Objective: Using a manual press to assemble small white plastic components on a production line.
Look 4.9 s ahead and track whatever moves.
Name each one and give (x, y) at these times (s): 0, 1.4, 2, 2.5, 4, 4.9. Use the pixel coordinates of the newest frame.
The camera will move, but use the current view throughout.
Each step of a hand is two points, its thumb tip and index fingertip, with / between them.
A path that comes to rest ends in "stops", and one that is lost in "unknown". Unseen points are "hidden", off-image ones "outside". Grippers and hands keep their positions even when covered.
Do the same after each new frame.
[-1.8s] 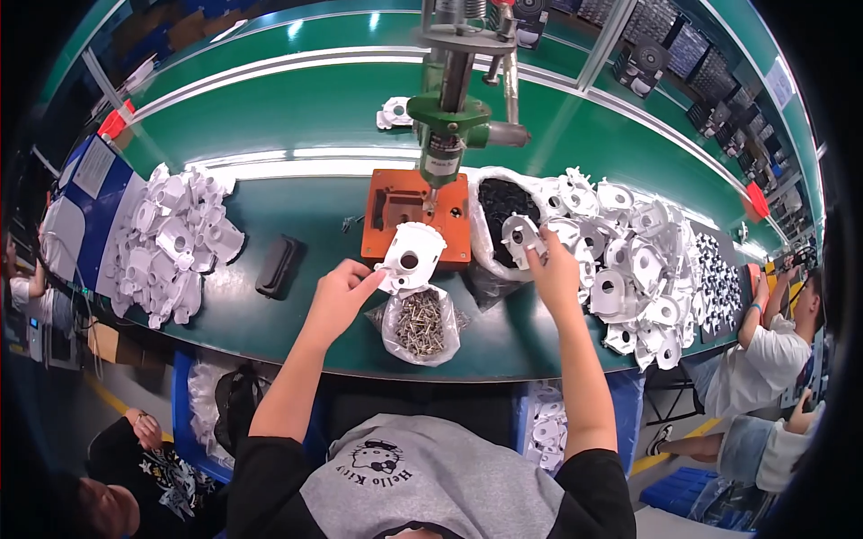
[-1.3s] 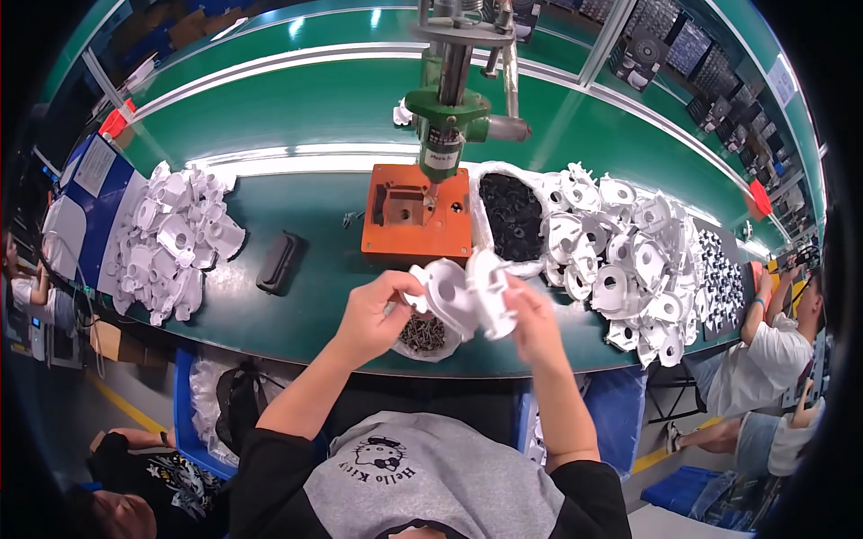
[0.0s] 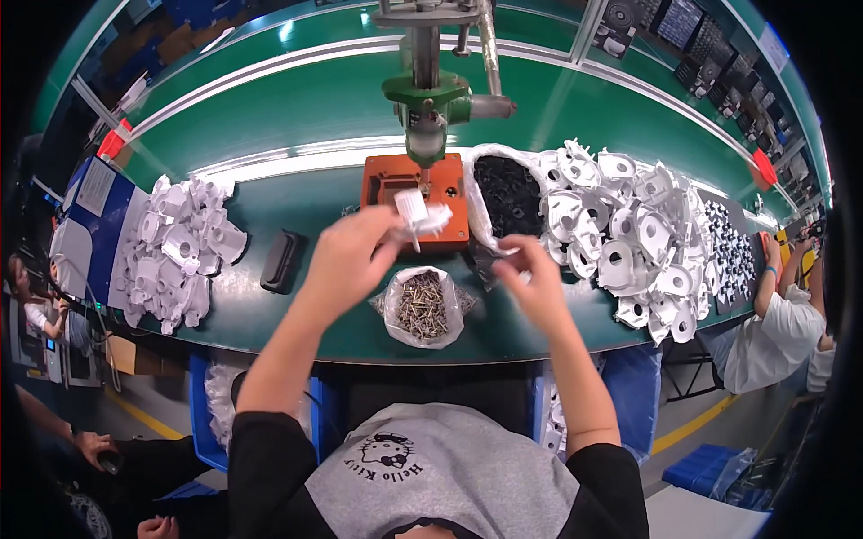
white plastic housing plate: (417, 225) (406, 200) stops
white plastic cover with tube: (422, 213) (412, 193) stops
small black plastic gear: hidden hidden (442, 184) (429, 187) stops
left hand: (396, 242)/(393, 225) (402, 210)/(397, 203) stops
right hand: (495, 269)/(499, 245) (526, 213)/(524, 206) (453, 188)/(454, 169) (431, 187)/(435, 182) (434, 179)/(436, 179) (451, 200)/(457, 178)

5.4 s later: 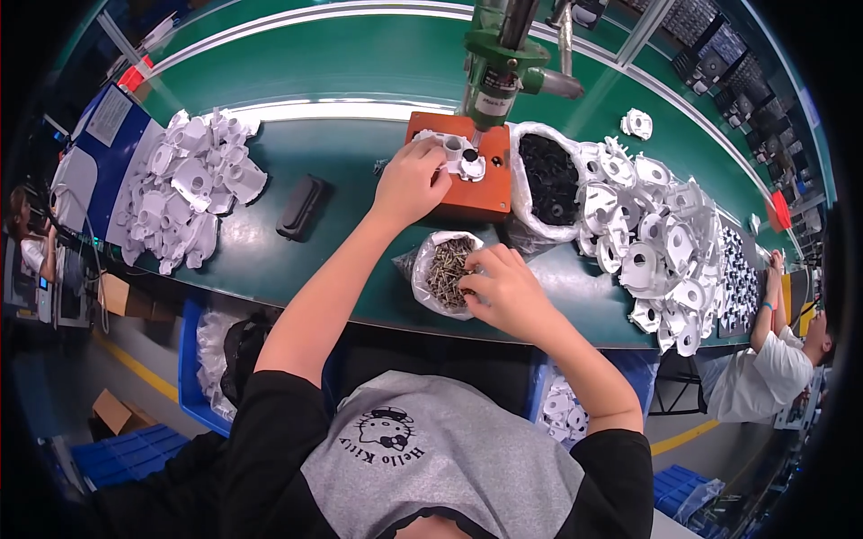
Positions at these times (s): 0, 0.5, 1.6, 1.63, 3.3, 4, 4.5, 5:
small metal pin: hidden hidden hidden hidden hidden (489, 197) (477, 152) (477, 152)
right hand: (471, 297)/(466, 287) (467, 295)/(466, 288) (465, 294)/(467, 286) (466, 294)/(467, 286) (470, 285)/(467, 280) (499, 195)/(497, 191) (483, 147)/(482, 148) (483, 148)/(481, 150)

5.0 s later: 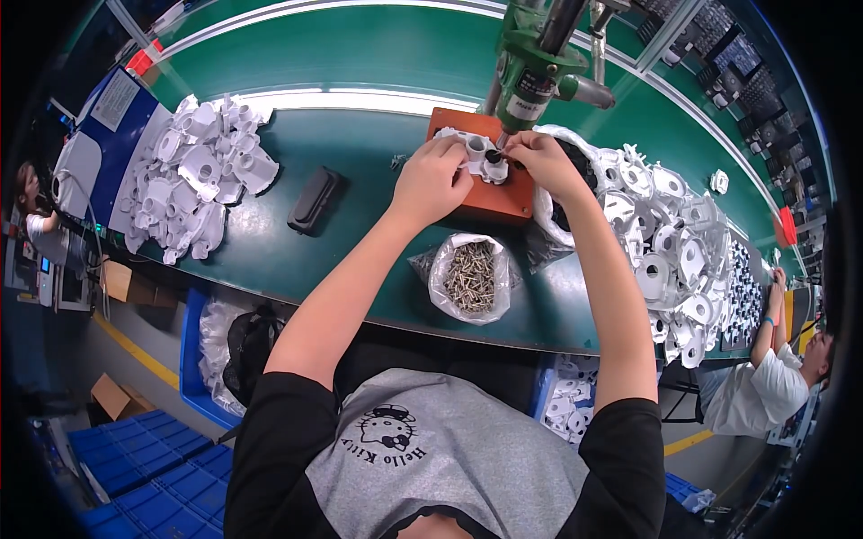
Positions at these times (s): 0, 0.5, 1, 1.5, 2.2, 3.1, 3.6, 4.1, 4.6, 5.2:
metal press lever with red knob: (599, 36) (599, 36) (599, 36) (599, 36) (599, 36) (606, 43) (597, 31) (601, 39) (626, 20) (671, 139)
right hand: (506, 149)/(504, 151) (504, 148)/(502, 150) (503, 149)/(501, 153) (496, 149)/(498, 151) (493, 154)/(503, 156) outside unknown

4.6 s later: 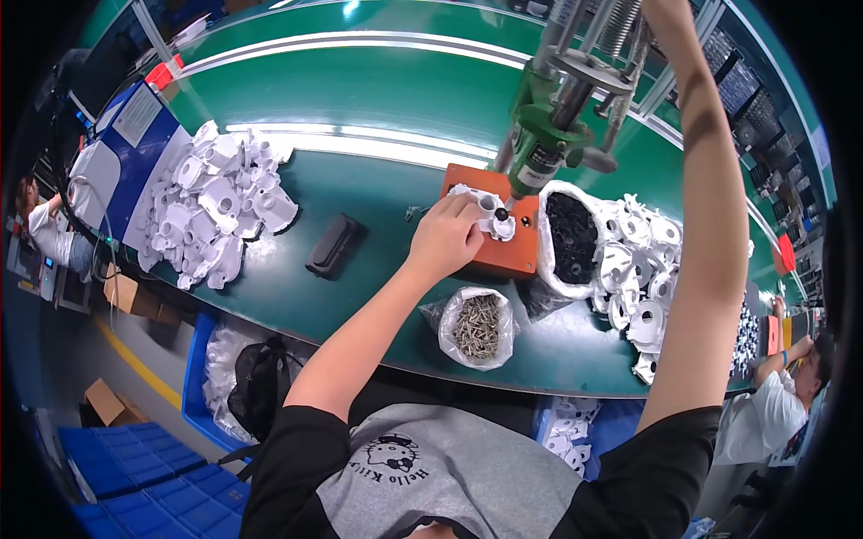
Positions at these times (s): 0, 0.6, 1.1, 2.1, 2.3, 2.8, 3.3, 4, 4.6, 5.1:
white plastic housing plate: (487, 220) (501, 229) (518, 233) (518, 224) (513, 228) (501, 240) (504, 234) (508, 233) (523, 212) (469, 197)
white plastic cover with tube: (489, 212) (503, 222) (522, 226) (522, 218) (517, 222) (505, 232) (510, 228) (512, 228) (530, 204) (470, 186)
metal press lever with red knob: (631, 81) (664, 228) (636, 244) (611, 252) (606, 249) (661, 286) (623, 103) (607, 90) stops
small black plastic gear: (502, 214) (502, 214) (502, 214) (502, 214) (502, 214) (502, 214) (502, 214) (501, 213) (484, 173) (413, 158)
left hand: (475, 223)/(475, 217) (466, 224)/(466, 215) (469, 225)/(468, 216) (472, 227)/(471, 218) (472, 227)/(470, 217) (471, 223)/(469, 215) (472, 223)/(470, 215) (482, 215)/(485, 187) (476, 192)/(469, 152) (408, 173)/(399, 148)
right hand: outside (656, 374)/(674, 337) (582, 389)/(589, 356) (544, 378)/(548, 361) (531, 375)/(547, 354) (683, 331)/(656, 319) (628, 36)/(615, 31) (599, 306)/(627, 276) (592, 304)/(623, 278) (592, 305)/(622, 279)

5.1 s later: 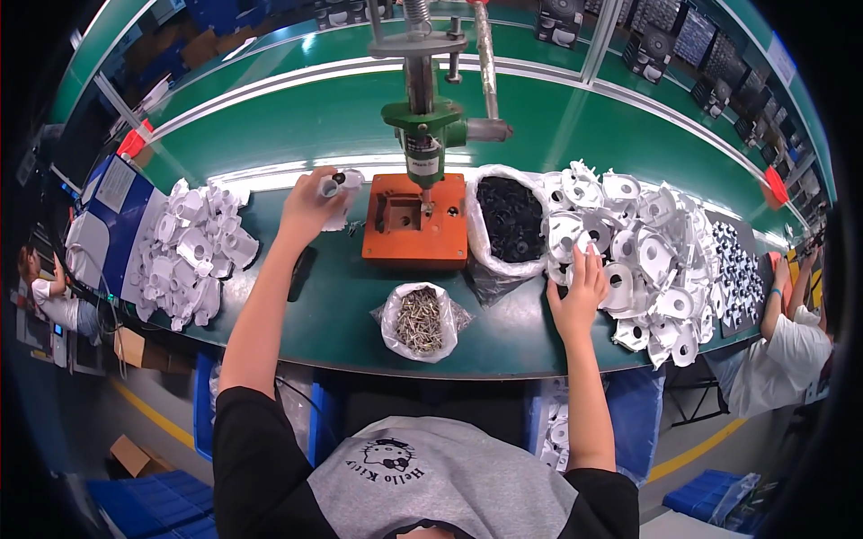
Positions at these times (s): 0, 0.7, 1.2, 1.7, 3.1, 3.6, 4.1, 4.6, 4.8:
white plastic housing plate: (338, 199) (343, 131) stops
white plastic cover with tube: (336, 190) (342, 125) stops
white plastic housing plate: hidden (230, 203) (230, 203) (225, 215) (419, 323) (414, 325) (405, 320) (387, 363) (392, 368)
white plastic cover with tube: hidden hidden (578, 276) (581, 286) (432, 329) (432, 333) (441, 334) (416, 365) (418, 368)
left hand: (342, 193)/(330, 172) (348, 181)/(320, 157) (251, 237)/(226, 217) (233, 235)/(215, 220) (411, 325)/(410, 306) (404, 327)/(403, 304) (383, 309)/(389, 295) (410, 332)/(418, 328) (423, 345)/(428, 338)
right hand: (555, 281)/(578, 247) (555, 282)/(577, 248) (566, 282)/(590, 253) (576, 279)/(589, 263) (416, 368)/(436, 317) (413, 369)/(436, 317) (418, 373)/(452, 311) (437, 396)/(407, 369) (430, 397)/(412, 360)

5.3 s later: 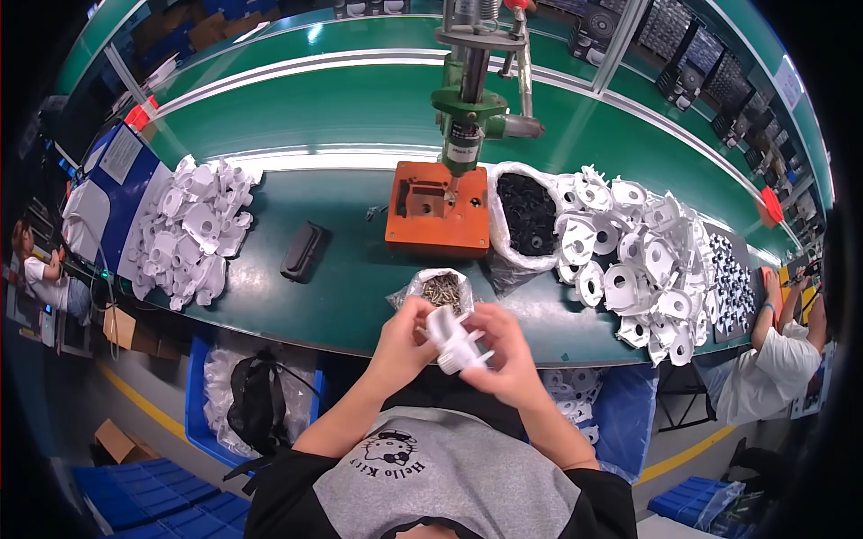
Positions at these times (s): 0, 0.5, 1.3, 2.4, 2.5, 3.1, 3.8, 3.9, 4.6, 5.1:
white plastic housing plate: (452, 336) (471, 344) (442, 201) stops
white plastic cover with tube: (458, 342) (472, 335) (445, 193) (439, 199) stops
small black plastic gear: hidden hidden hidden hidden hidden (537, 242) (531, 228) (521, 220) (454, 197) (452, 199)
left hand: (444, 339)/(434, 319) (442, 349)/(458, 324) (427, 206)/(435, 189) (432, 216)/(430, 206) stops
right hand: (459, 372)/(471, 306) (501, 309)/(457, 306) (496, 338)/(481, 332) (430, 313)/(431, 298) (430, 313)/(432, 298) (538, 247)/(542, 236) (529, 228)/(534, 233) (520, 222)/(524, 229) (460, 200)/(461, 192) (463, 217)/(465, 209)

